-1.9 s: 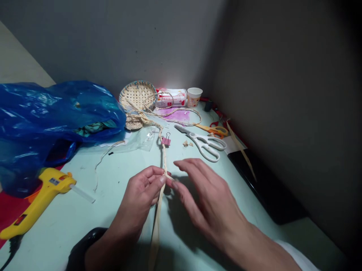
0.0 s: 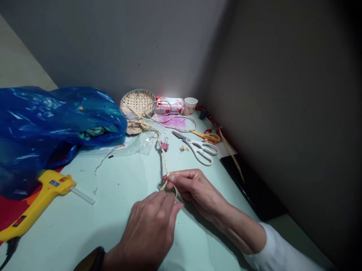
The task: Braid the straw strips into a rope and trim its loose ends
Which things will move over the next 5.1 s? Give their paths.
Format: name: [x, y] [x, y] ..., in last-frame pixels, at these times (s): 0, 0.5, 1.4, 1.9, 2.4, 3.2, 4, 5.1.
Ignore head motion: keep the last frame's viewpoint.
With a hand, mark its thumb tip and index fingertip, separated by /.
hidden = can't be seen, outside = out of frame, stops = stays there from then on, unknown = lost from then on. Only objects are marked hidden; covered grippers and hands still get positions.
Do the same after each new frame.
single straw strip: [231, 154] [231, 154] [231, 154] [231, 154] [217, 131] [195, 195] [190, 201] [188, 203]
left hand: [177, 203]/[178, 207] [174, 180]/[171, 183] [173, 178]/[168, 187] [174, 177]/[167, 187] [174, 176]/[167, 187] [169, 178]/[165, 186] [172, 179]/[167, 184] [172, 179]/[167, 183]
right hand: [169, 177]/[168, 190] [170, 180]/[165, 190] [178, 181]/[172, 190] [204, 156]/[203, 160] [214, 136]/[218, 132] [179, 175]/[177, 181] [180, 180]/[181, 190] [177, 185]/[171, 192]

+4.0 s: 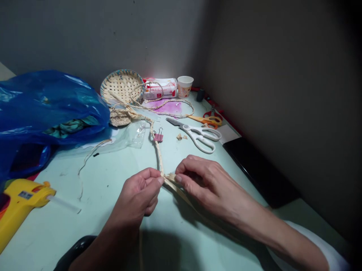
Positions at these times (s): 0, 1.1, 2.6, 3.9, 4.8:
single straw strip: [192, 197] [190, 198] [245, 223] [192, 214] [181, 219]
left hand: [169, 175]/[164, 181] [169, 175]/[164, 180] [172, 176]/[166, 184] [168, 177]/[165, 174] [155, 187]/[163, 188]
right hand: [179, 176]/[180, 187] [176, 181]/[170, 189] [172, 184]/[173, 201] [163, 180]/[166, 192] [160, 181]/[161, 190]

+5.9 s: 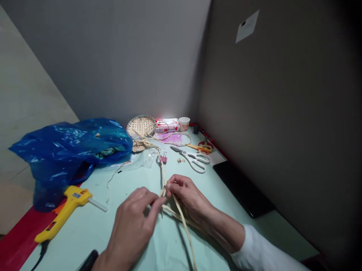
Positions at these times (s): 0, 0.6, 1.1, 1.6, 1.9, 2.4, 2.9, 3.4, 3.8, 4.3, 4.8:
left hand: [163, 196]/[162, 204] [168, 192]/[168, 198] [172, 189]/[167, 197] [169, 193]/[166, 203] [169, 192]/[165, 202] [165, 193]/[167, 187] [165, 193]/[164, 179] [159, 193]/[165, 190] [149, 184]/[150, 186] [156, 185]/[154, 185] [165, 192]/[159, 195]
right hand: [166, 186]/[169, 191] [168, 186]/[171, 190] [167, 188]/[168, 193] [172, 197]/[168, 200] [176, 200]/[171, 203] [168, 191]/[169, 195] [159, 193]/[166, 209] [164, 188]/[173, 204] [164, 188]/[170, 203] stops

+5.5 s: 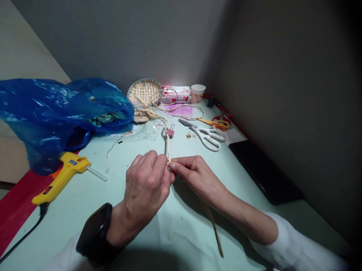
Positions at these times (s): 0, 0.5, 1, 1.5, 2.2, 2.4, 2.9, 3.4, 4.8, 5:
left hand: [163, 165]/[166, 174] [164, 166]/[164, 178] [166, 169]/[167, 179] [168, 173]/[172, 172] [180, 170]/[176, 175] [177, 165]/[172, 174] [176, 170]/[169, 179] [174, 173]/[171, 181] [171, 172]/[171, 185] [168, 175]/[168, 187]
right hand: [171, 164]/[171, 182] [170, 167]/[180, 181] [172, 167]/[171, 182] [169, 164]/[176, 181] [172, 162]/[178, 173] [173, 162]/[178, 175] [176, 168]/[172, 161] [185, 183]/[180, 187] [172, 172]/[182, 186] [170, 170]/[181, 187]

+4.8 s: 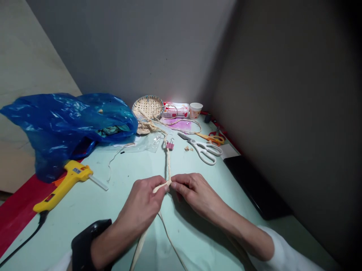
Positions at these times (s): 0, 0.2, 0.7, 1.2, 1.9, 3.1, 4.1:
braided straw rope: [169, 170] [168, 169] [168, 171] [171, 168] [167, 175] [165, 173] [161, 163]
left hand: [170, 184]/[170, 196] [167, 186]/[167, 198] [164, 212]/[168, 209] [175, 180]/[172, 187] [173, 187]/[165, 194] [170, 188]/[161, 194] [166, 174]/[155, 181]
right hand: [172, 183]/[180, 198] [170, 182]/[179, 199] [168, 181]/[161, 195] [171, 179]/[174, 195] [178, 190]/[176, 193] [171, 140]/[174, 146] [170, 130]/[175, 135]

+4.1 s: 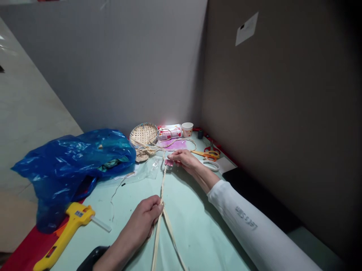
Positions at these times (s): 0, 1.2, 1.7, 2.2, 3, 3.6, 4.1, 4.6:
braided straw rope: [162, 191] [160, 173] [164, 176] [165, 176] [161, 174] [164, 178] [165, 179] [164, 173]
pink binder clip: [169, 163] [170, 166] [168, 165] [166, 167] [164, 164] [167, 170] [166, 171] [165, 162]
left hand: [168, 202]/[158, 212] [165, 171]/[158, 175] [169, 178]/[162, 181] [170, 182]/[162, 183] [165, 178]/[159, 182] [167, 183]/[161, 186] [168, 185]/[161, 187] [168, 172]/[168, 177]
right hand: [166, 155]/[172, 159] [166, 157]/[173, 160] [167, 159]/[172, 161] [164, 161]/[168, 163] [166, 161]/[164, 164] [169, 164]/[167, 166] [167, 166]/[164, 167] [167, 157]/[163, 157]

